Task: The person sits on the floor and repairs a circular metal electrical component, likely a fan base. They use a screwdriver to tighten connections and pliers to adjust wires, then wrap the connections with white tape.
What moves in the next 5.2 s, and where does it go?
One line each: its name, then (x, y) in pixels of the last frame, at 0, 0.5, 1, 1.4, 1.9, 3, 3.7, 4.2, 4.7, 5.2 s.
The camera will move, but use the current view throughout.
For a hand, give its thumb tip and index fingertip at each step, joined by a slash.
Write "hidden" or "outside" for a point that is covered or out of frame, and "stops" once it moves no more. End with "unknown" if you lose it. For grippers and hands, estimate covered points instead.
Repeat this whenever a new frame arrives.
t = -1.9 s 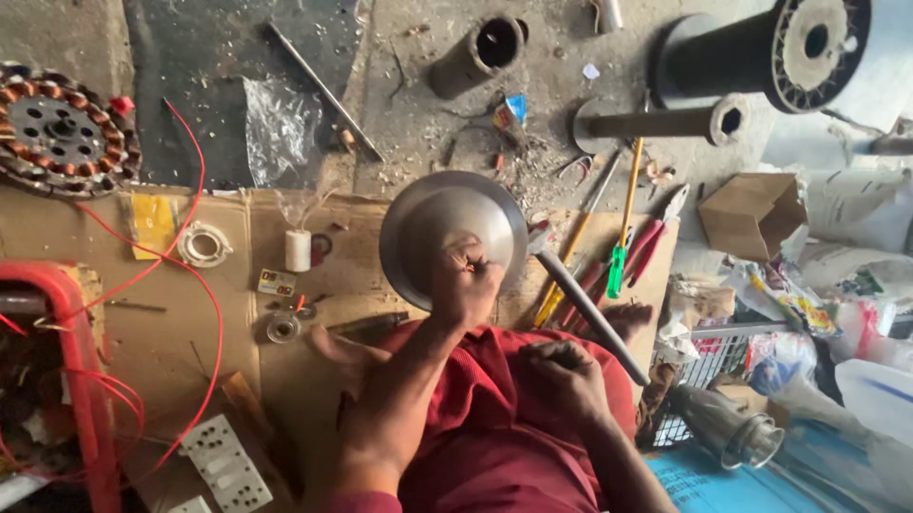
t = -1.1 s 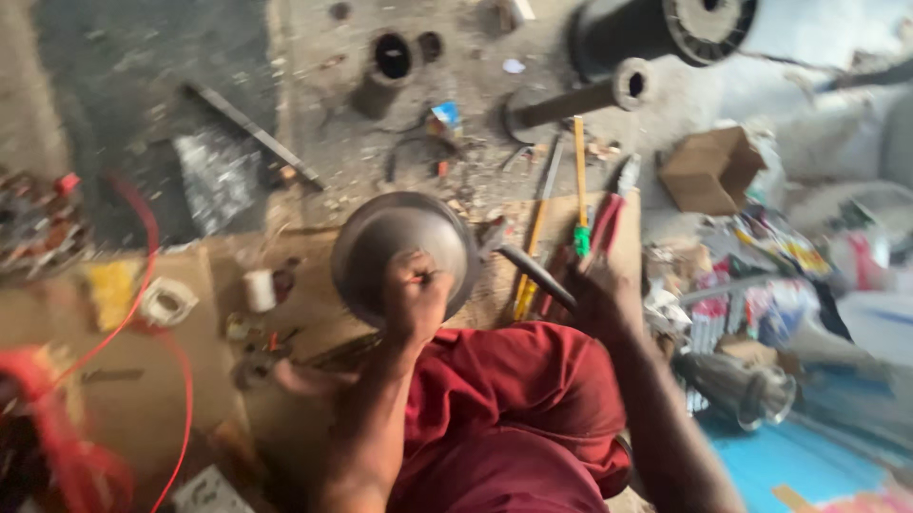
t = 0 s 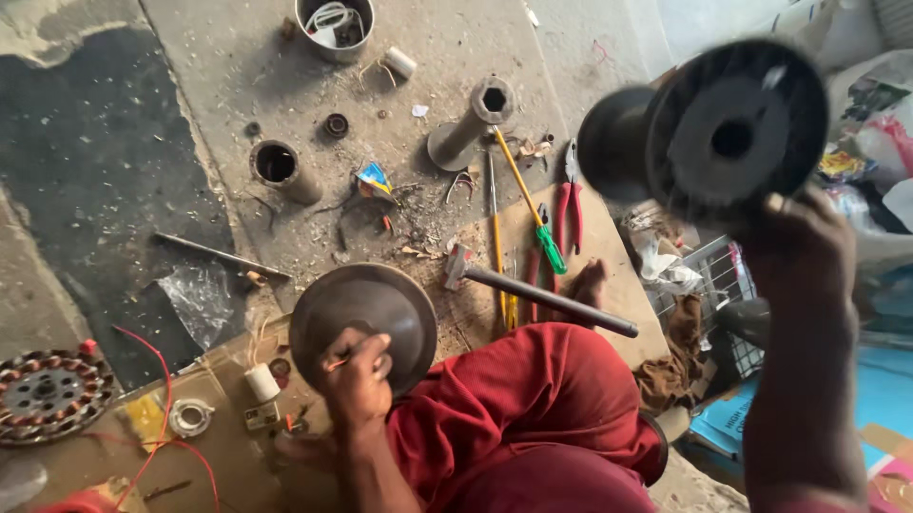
round metal fan motor housing with wires: (364, 333) outside outside (426, 446) (411, 406) (425, 412) (435, 392) (441, 366) (449, 409) (439, 448)
large black plastic spool: (699, 138) (436, 380) (443, 415) hidden hidden hidden hidden hidden hidden hidden
small yellow tester screwdriver: (512, 302) (512, 302) (512, 302) (512, 302) (512, 302) (512, 302) (512, 302) (512, 302) (519, 277) (539, 415)
left hand: (382, 339)/(366, 360) outside outside (455, 449)/(432, 488) (452, 404)/(445, 419) (500, 440)/(423, 425) (444, 418)/(449, 414) (462, 409)/(447, 389) (435, 464)/(442, 468) (433, 476)/(411, 459)
right hand: (773, 196)/(764, 188) (487, 355)/(470, 334) (474, 361)/(462, 336) (469, 388)/(461, 330) (468, 365)/(479, 321) (477, 346)/(474, 309) (562, 262)/(557, 256) (482, 265)/(500, 267) (520, 235)/(517, 236) (495, 337)/(490, 337)

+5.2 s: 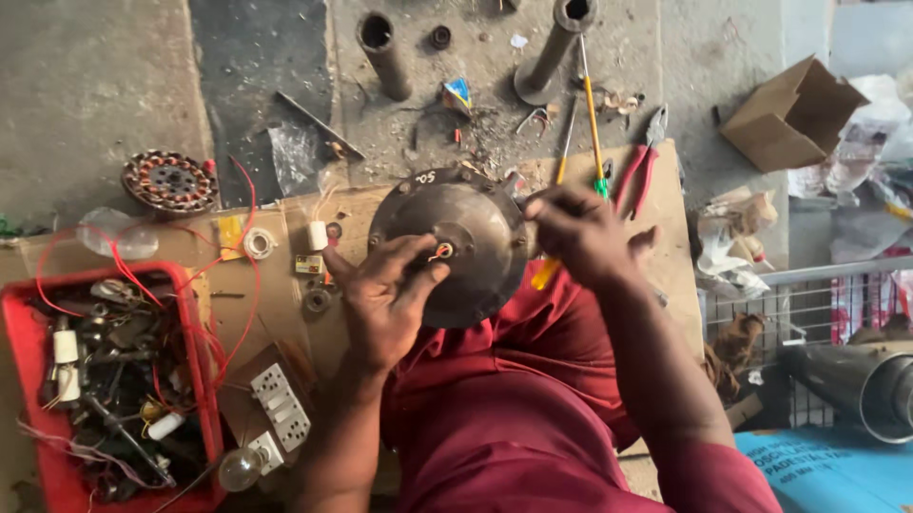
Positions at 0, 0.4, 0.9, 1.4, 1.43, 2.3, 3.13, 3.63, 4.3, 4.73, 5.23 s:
round metal fan motor housing with wires: (449, 247) (448, 258) (454, 244) (458, 246) (458, 245) (448, 241) (432, 260) (445, 260) (430, 260) stops
small yellow tester screwdriver: (548, 269) hidden hidden hidden hidden (459, 306) (464, 293) (465, 290) (546, 305) (503, 359) (498, 363)
left hand: (437, 267)/(424, 245) (417, 245)/(418, 235) (409, 261)/(412, 249) (424, 247)/(424, 236) (425, 249)/(425, 237) (397, 310)/(402, 312) (443, 254)/(444, 238) (450, 246)/(458, 230) (445, 266)/(440, 243) (441, 262)/(423, 243) (460, 274)/(429, 244)
right hand: (534, 204)/(530, 206) (438, 266)/(436, 239) (432, 235)/(445, 224) (439, 223)/(442, 211) (442, 216)/(445, 207) (444, 200)/(446, 200) (439, 226)/(439, 226) (452, 235)/(454, 233) (592, 216)/(592, 226) (492, 382)/(484, 355) (487, 396)/(474, 364)

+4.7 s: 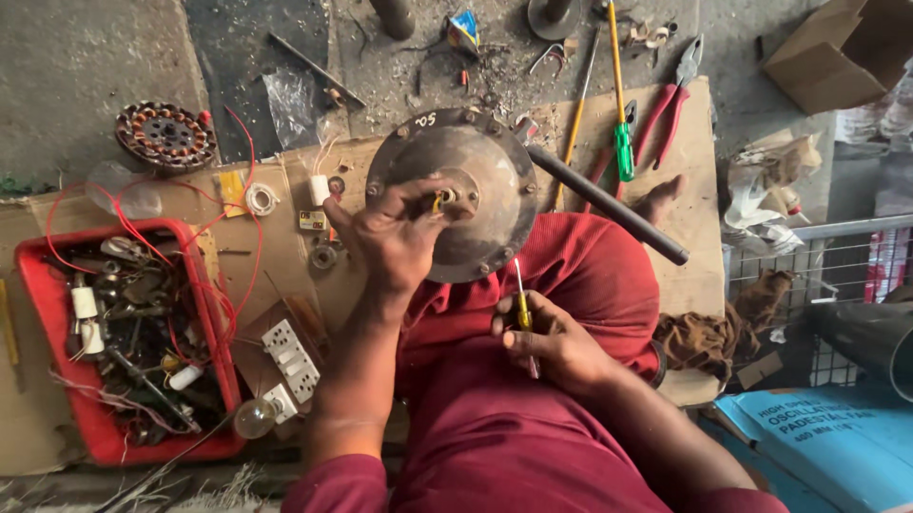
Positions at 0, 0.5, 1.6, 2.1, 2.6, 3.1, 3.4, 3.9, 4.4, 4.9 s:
small yellow tester screwdriver: (524, 313) (519, 317) (505, 261) (491, 238) (479, 234) (470, 240) (472, 239) (462, 238) (479, 228) (478, 226)
left hand: (460, 207)/(442, 185) (481, 220)/(448, 186) (447, 210)/(456, 186) (438, 205)/(440, 179) (445, 202)/(448, 180) (438, 199)/(437, 183) stops
right hand: (511, 336)/(504, 308) (505, 351)/(493, 316) (510, 276)/(505, 251) (499, 255)/(493, 233) (485, 248)/(478, 229) (494, 237)/(480, 239) (471, 252)/(468, 232) (480, 237)/(468, 247) (492, 247)/(484, 228) (481, 241)/(478, 219)

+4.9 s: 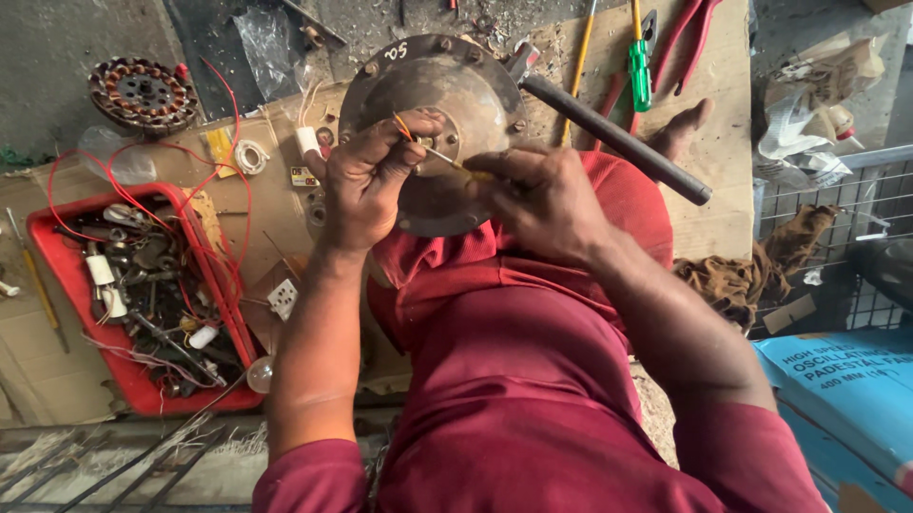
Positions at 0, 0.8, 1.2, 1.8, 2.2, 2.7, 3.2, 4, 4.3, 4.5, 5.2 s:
small yellow tester screwdriver: (475, 175) (469, 182) (457, 181) (477, 176) (476, 176) (451, 185) (450, 181) (446, 178) (485, 171) (476, 171) (476, 138)
left hand: (421, 150)/(428, 126) (419, 153)/(422, 131) (423, 154)/(421, 130) (415, 154)/(421, 130) (409, 154)/(421, 131) (418, 156)/(416, 128) (421, 149)/(419, 122) (422, 150)/(414, 126) (413, 155)/(417, 127) (412, 154)/(419, 126) (424, 153)/(401, 134)
right hand: (480, 193)/(475, 168) (476, 197)/(469, 179) (465, 195)/(463, 182) (490, 194)/(479, 170) (486, 191)/(476, 167) (463, 198)/(453, 197) (459, 201)/(455, 180) (461, 194)/(449, 192) (500, 190)/(495, 167) (494, 187)/(488, 167) (495, 146)/(488, 126)

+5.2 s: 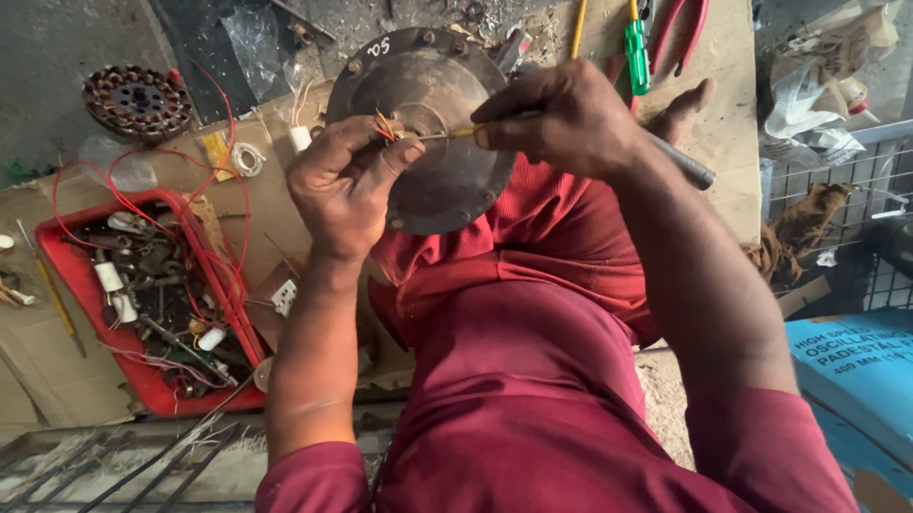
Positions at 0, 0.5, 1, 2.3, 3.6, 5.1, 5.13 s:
small yellow tester screwdriver: (468, 131) (462, 137) (465, 144) (472, 165) (463, 154) (514, 157) (512, 163)
left hand: (414, 148)/(390, 130) (410, 150)/(398, 125) (424, 141)/(402, 131) (419, 155)/(418, 126) (411, 149)/(395, 121) (421, 137)/(416, 105) (420, 136)/(415, 105)
right hand: (488, 138)/(479, 119) (486, 145)/(470, 129) (490, 149)/(479, 139) (488, 178)/(476, 160) (464, 167)/(451, 140) (528, 179)/(511, 155) (524, 174)/(508, 153)

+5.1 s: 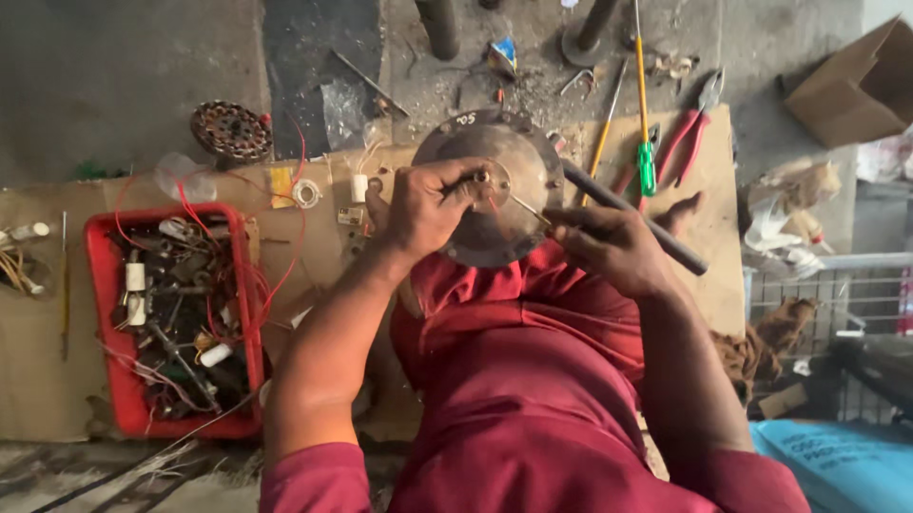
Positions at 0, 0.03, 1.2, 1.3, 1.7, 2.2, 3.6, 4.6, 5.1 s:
small yellow tester screwdriver: (551, 222) (549, 226) (514, 220) (503, 224) (497, 216) (533, 216) (491, 232) (512, 211) (516, 218)
left hand: (487, 189)/(488, 166) (486, 188)/(487, 166) (486, 189)/(489, 166) (484, 186)/(485, 166) (483, 184)/(479, 167) (476, 186)/(481, 166) (471, 184)/(466, 163) (470, 188)/(472, 170) (465, 181)/(477, 169)
right hand: (560, 240)/(548, 222) (558, 235)/(546, 219) (511, 231)/(509, 213) (501, 233)/(501, 220) (507, 225)/(497, 218) (531, 225)/(528, 205) (508, 216)/(495, 223) (518, 221)/(510, 210) (514, 235)/(515, 211)

